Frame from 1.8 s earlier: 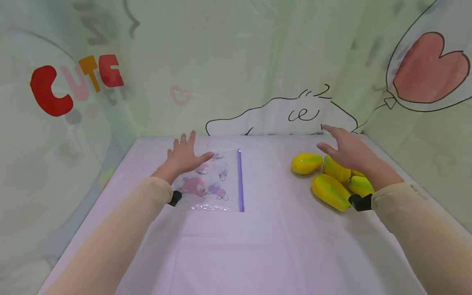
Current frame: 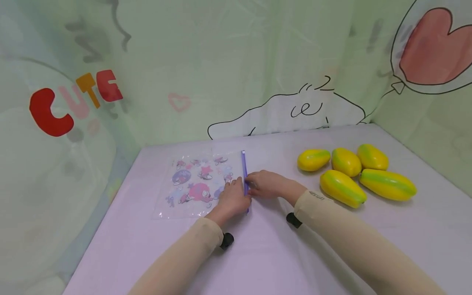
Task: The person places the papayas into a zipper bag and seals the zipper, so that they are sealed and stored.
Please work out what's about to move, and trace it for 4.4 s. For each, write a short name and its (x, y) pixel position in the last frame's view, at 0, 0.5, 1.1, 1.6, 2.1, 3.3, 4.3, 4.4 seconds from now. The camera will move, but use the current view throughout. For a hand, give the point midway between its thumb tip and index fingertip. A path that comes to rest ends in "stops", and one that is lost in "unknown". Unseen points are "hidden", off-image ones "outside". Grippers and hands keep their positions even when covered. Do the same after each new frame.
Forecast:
yellow papaya with green stripe: (388, 184) (388, 184) (388, 184) (388, 184) (388, 184) (388, 184) (381, 169) (369, 163)
left hand: (256, 186) (254, 182) (248, 202) (251, 200) (248, 195) stops
right hand: (257, 186) (256, 188) (256, 189) (257, 188) (286, 168) (407, 179) (410, 168) (399, 163)

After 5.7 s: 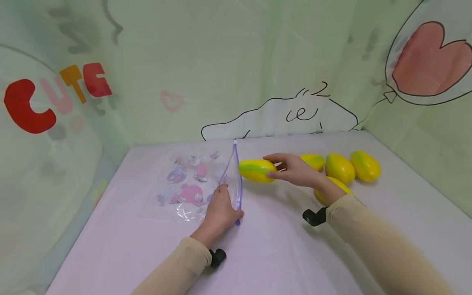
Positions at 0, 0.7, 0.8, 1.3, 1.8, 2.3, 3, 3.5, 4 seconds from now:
yellow papaya with green stripe: (258, 170) (250, 171) (248, 172) (237, 172) (231, 170) (231, 170) (232, 170) (231, 170) hidden
right hand: (276, 166) (266, 166) (263, 167) (255, 170) (250, 165) stops

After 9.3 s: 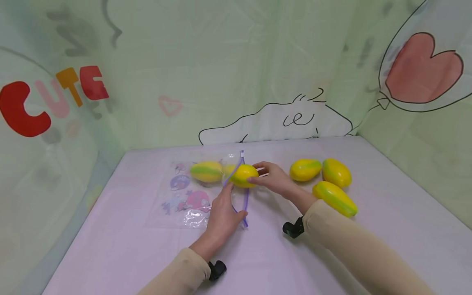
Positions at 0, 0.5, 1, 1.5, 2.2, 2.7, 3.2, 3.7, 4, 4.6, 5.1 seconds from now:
yellow papaya with green stripe: (241, 175) (233, 172) (226, 171) (222, 170) (218, 171) stops
right hand: (261, 173) (255, 171) (249, 171) (247, 172) (244, 172) (245, 174) (247, 172) (278, 161) (314, 153) (352, 164) (349, 169)

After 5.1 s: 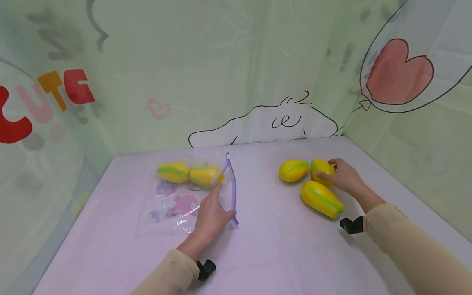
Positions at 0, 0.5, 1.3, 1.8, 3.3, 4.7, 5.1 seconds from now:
yellow papaya with green stripe: (323, 172) (327, 170) (332, 160) (306, 159) (236, 192) (214, 196) (196, 202)
left hand: (239, 197) (239, 197) (239, 197) (239, 195) (239, 194) (239, 188) (240, 188)
right hand: (335, 168) (341, 169) (348, 156) (323, 154) (252, 186) (237, 192) (229, 193)

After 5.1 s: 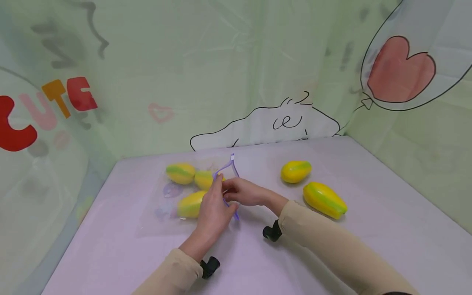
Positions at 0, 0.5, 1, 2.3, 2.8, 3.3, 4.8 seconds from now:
yellow papaya with green stripe: (325, 200) (325, 200) (325, 200) (325, 200) (325, 201) (316, 191) (240, 193)
right hand: (230, 194) (238, 193) (281, 180) (317, 185) (320, 190) (321, 175) (263, 188)

